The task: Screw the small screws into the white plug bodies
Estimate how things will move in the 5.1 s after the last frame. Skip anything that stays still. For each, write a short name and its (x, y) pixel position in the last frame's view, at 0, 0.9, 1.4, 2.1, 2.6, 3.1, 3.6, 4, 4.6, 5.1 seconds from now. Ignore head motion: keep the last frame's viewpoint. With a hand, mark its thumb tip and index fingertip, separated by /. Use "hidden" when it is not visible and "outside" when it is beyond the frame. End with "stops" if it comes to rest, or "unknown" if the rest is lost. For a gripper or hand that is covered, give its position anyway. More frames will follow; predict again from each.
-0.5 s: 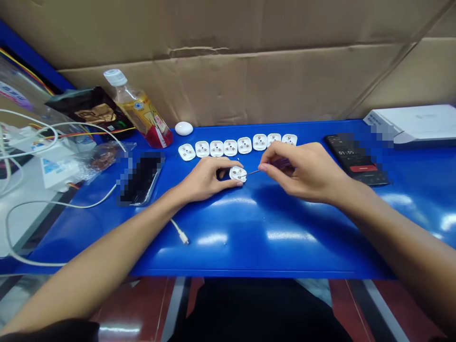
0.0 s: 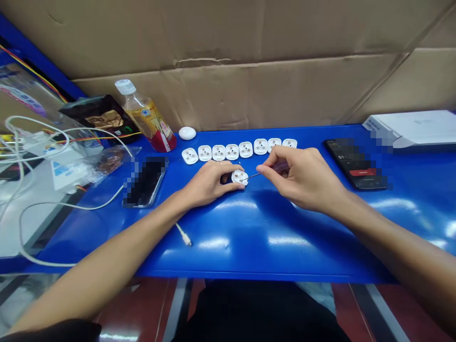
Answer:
small purple-handled screwdriver: (269, 171) (262, 160) (267, 159) (267, 165) (266, 166) (270, 169) stops
left hand: (247, 187)/(246, 176) (241, 184)/(238, 166) (238, 167)/(237, 160) (239, 168)/(235, 168) (240, 168)/(237, 167) (241, 185)/(240, 172) (241, 185)/(241, 172) (242, 186)/(242, 173) (246, 186)/(245, 176) (246, 187)/(246, 174)
right hand: (261, 168)/(269, 175) (262, 157)/(266, 163) (266, 157)/(269, 164) (268, 164)/(267, 169) (269, 169)/(262, 171) (273, 171)/(270, 173) (271, 172)/(269, 174) (271, 173)/(268, 173) (268, 167)/(265, 158) (269, 166)/(269, 162)

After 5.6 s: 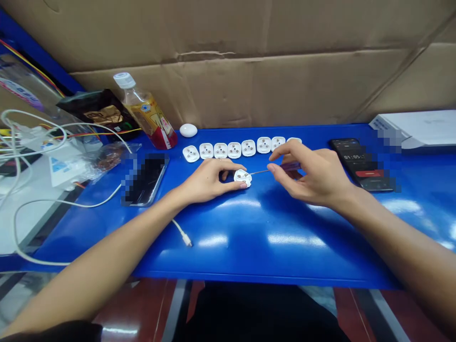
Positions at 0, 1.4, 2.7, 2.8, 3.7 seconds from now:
small purple-handled screwdriver: (275, 169) (275, 170) (277, 167) (276, 167) (284, 156)
left hand: (250, 186)/(250, 173) (250, 186)/(251, 175) (252, 186)/(252, 175) (251, 186)/(251, 177) (249, 178)/(250, 156)
right hand: (273, 167)/(273, 161) (272, 167)/(271, 161) (271, 164)/(276, 166) (269, 166)/(272, 163) (284, 161)/(265, 150)

